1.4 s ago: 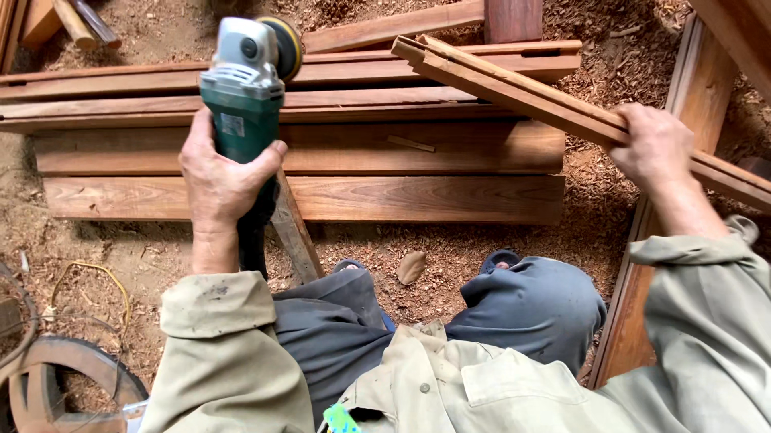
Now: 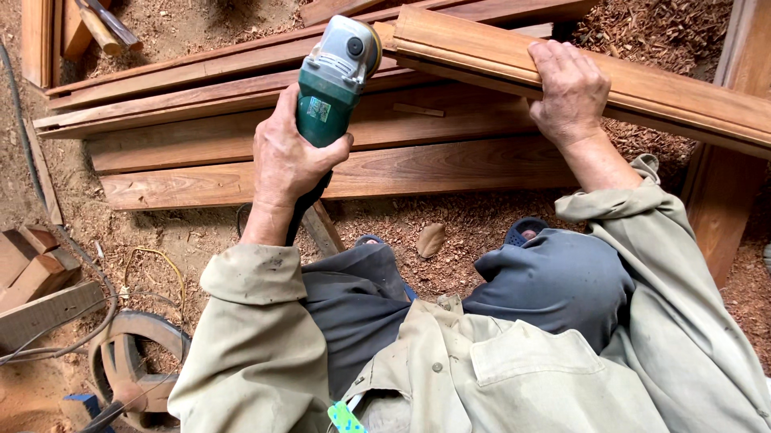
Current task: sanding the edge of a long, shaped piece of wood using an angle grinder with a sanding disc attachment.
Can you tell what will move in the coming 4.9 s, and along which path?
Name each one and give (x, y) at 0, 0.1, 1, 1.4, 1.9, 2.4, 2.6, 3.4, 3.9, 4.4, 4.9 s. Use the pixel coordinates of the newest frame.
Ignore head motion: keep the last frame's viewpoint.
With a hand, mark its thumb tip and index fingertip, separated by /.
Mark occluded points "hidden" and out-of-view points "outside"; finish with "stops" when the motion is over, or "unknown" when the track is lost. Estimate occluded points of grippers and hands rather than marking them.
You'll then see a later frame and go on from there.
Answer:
green and silver angle grinder: (326, 102) (329, 104) (339, 102) (347, 105) (327, 94) (324, 91) (331, 96) (349, 95) (348, 87) stops
long grooved wooden plank with tenon: (596, 84) (594, 84) (595, 84) (595, 84) (596, 82) (602, 86) (603, 85) (612, 79) (618, 73) stops
left hand: (347, 137)/(313, 96) (348, 139)/(315, 104) (356, 138)/(324, 100) (361, 143)/(328, 98) (348, 128)/(308, 89) (348, 123)/(309, 88) (353, 129)/(314, 91) (364, 130)/(334, 77) (363, 124)/(332, 74) (366, 119)/(334, 66) (368, 119)/(334, 71)
right hand: (538, 90)/(533, 46) (530, 89)/(533, 47) (544, 90)/(537, 48) (533, 89)/(536, 47) (544, 87)/(537, 47) (549, 84)/(536, 47) (554, 85)/(536, 43) (553, 75)/(538, 41) (551, 67)/(533, 28) (553, 63)/(535, 30) (550, 68)/(531, 27)

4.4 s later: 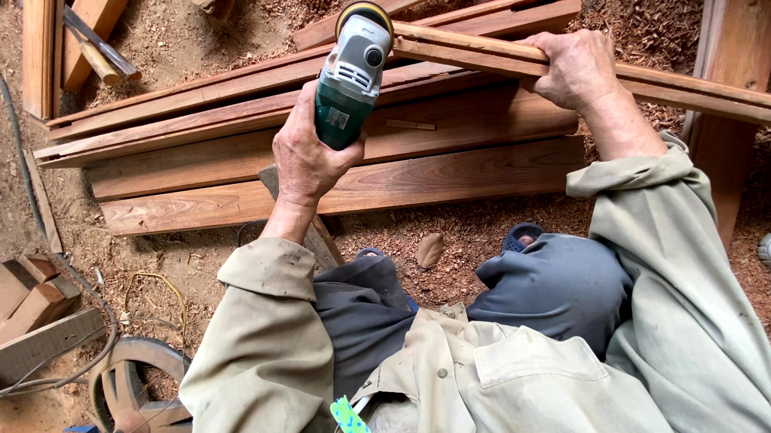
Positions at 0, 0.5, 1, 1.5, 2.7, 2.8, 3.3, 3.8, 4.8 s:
green and silver angle grinder: (345, 102) (345, 102) (342, 103) (338, 109) (338, 112) (339, 114) (340, 115) (331, 115) (329, 109)
left hand: (359, 133)/(327, 84) (361, 132)/(326, 89) (363, 137)/(325, 96) (360, 143)/(324, 104) (359, 148)/(325, 112) (359, 149)/(325, 114) (360, 149)/(325, 114) (352, 144)/(317, 112) (349, 140)/(314, 101)
right hand: (536, 72)/(517, 43) (533, 78)/(513, 40) (537, 78)/(512, 47) (532, 86)/(519, 55) (523, 93)/(520, 54) (527, 92)/(520, 54) (524, 94)/(519, 55) (527, 89)/(519, 55) (536, 82)/(518, 54)

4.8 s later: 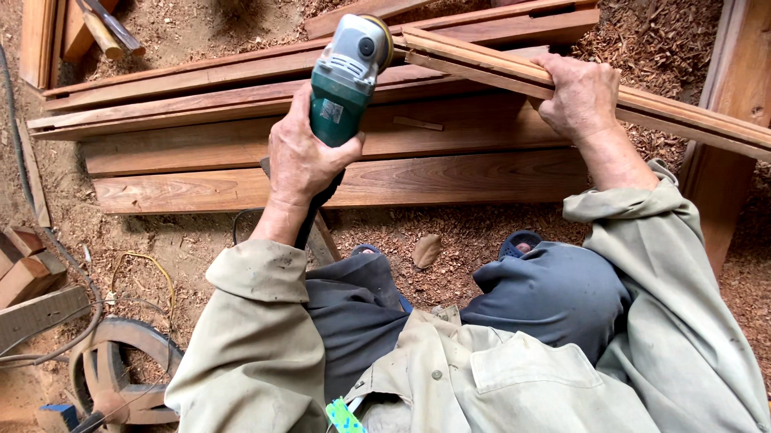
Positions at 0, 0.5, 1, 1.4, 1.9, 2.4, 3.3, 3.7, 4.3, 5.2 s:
green and silver angle grinder: (340, 101) (338, 98) (351, 104) (347, 99) (329, 82) (358, 78) (342, 77) (342, 80) (335, 65) (328, 66)
long grooved wooden plank with tenon: (605, 99) (605, 98) (604, 98) (604, 98) (620, 85) (624, 80) (621, 84) (617, 86) (624, 78) (629, 75)
left hand: (358, 133)/(326, 91) (359, 130)/(325, 92) (367, 140)/(338, 100) (363, 135)/(331, 89) (355, 114)/(313, 60) (379, 114)/(344, 65) (365, 109)/(329, 62) (366, 114)/(325, 69) (363, 97)/(321, 59) (355, 95)/(310, 50)
right hand: (547, 90)/(532, 61) (547, 90)/(532, 61) (547, 91)/(532, 63) (548, 91)/(532, 64) (556, 76)/(548, 56) (534, 75)/(549, 52) (545, 75)/(545, 47) (532, 78)/(541, 49) (531, 76)/(551, 61) (540, 74)/(540, 40)

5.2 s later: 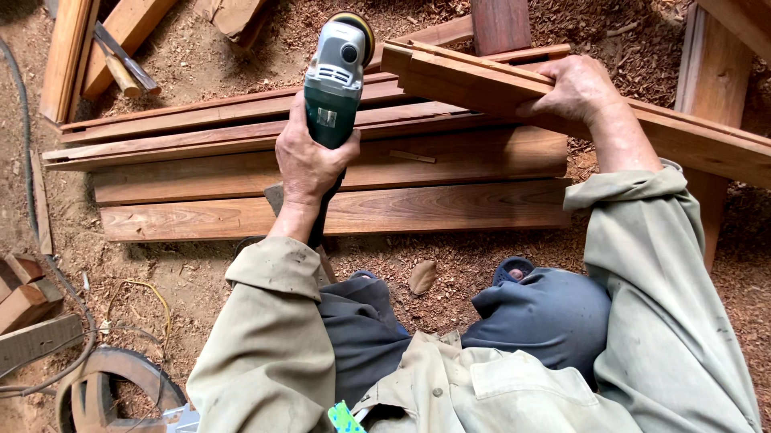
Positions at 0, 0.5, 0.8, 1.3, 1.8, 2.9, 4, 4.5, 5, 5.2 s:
green and silver angle grinder: (331, 106) (345, 105) (356, 116) (344, 121) (303, 130) (339, 157) (330, 136) (334, 132) (357, 130) (348, 125)
long grooved wooden plank with tenon: (600, 114) (599, 116) (596, 117) (591, 124) (572, 138) (555, 147) (571, 138) (584, 128) stops
left hand: (355, 131)/(315, 93) (365, 133)/(333, 91) (374, 145)/(343, 102) (364, 149)/(332, 112) (329, 158)/(290, 124) (355, 188)/(325, 157) (350, 163)/(321, 137) (355, 159)/(324, 123) (370, 159)/(345, 118) (365, 152)/(333, 105)
right hand: (521, 113)/(520, 84) (521, 113)/(526, 90) (521, 115)/(524, 92) (519, 115)/(523, 95) (525, 129)/(510, 103) (517, 157)/(508, 114) (520, 137)/(510, 109) (514, 129)/(511, 97) (519, 128)/(514, 98) (525, 125)/(515, 100)

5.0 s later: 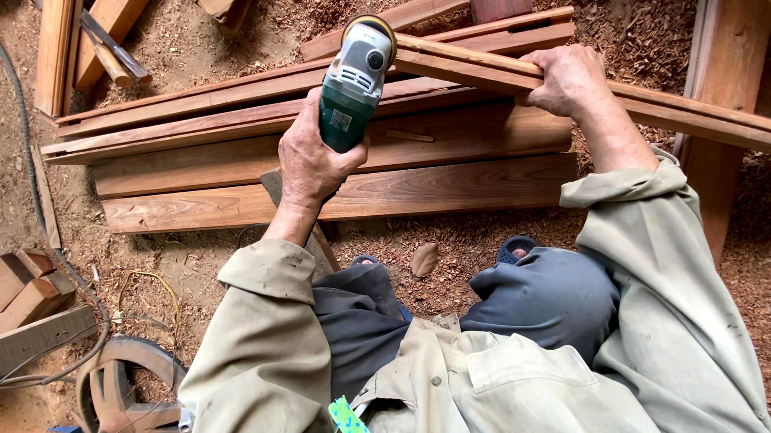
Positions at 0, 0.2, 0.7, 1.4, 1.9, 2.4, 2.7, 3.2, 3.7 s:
green and silver angle grinder: (347, 108) (337, 104) (325, 102) (320, 92) (322, 119) (336, 122) stops
long grooved wooden plank with tenon: (594, 94) (594, 92) (602, 88) (594, 95) (573, 107) stops
left hand: (363, 138)/(334, 97) (356, 131)/(321, 83) (350, 126)/(307, 77) (346, 122)/(307, 87) (343, 152)/(309, 123) (355, 155)/(325, 117) (354, 153)/(324, 116) (355, 153)/(325, 115) (352, 150)/(320, 120)
right hand: (521, 100)/(516, 69) (528, 97)/(517, 70) (526, 95)/(528, 77) (535, 93)/(516, 74) (528, 109)/(510, 78) (526, 115)/(510, 83) stops

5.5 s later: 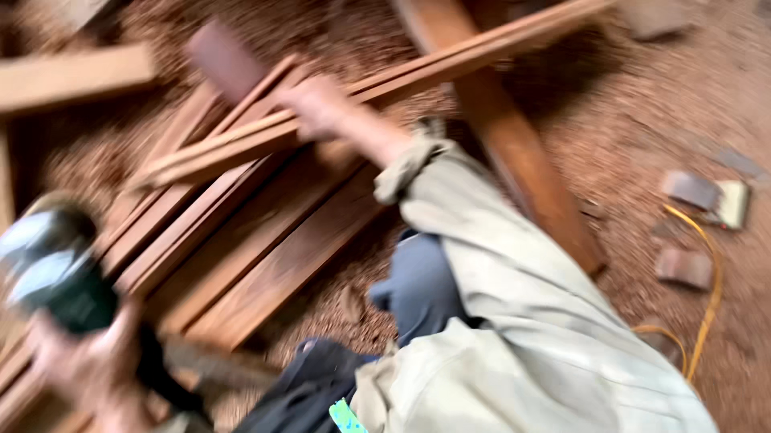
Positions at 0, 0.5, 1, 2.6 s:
green and silver angle grinder: (66, 289) (40, 317) (14, 345) (27, 351)
long grooved wooden plank with tenon: (367, 96) (374, 79) (372, 88) (566, 7)
right hand: (306, 120)/(279, 112) (429, 43)/(471, 40) (396, 60)/(387, 67) outside

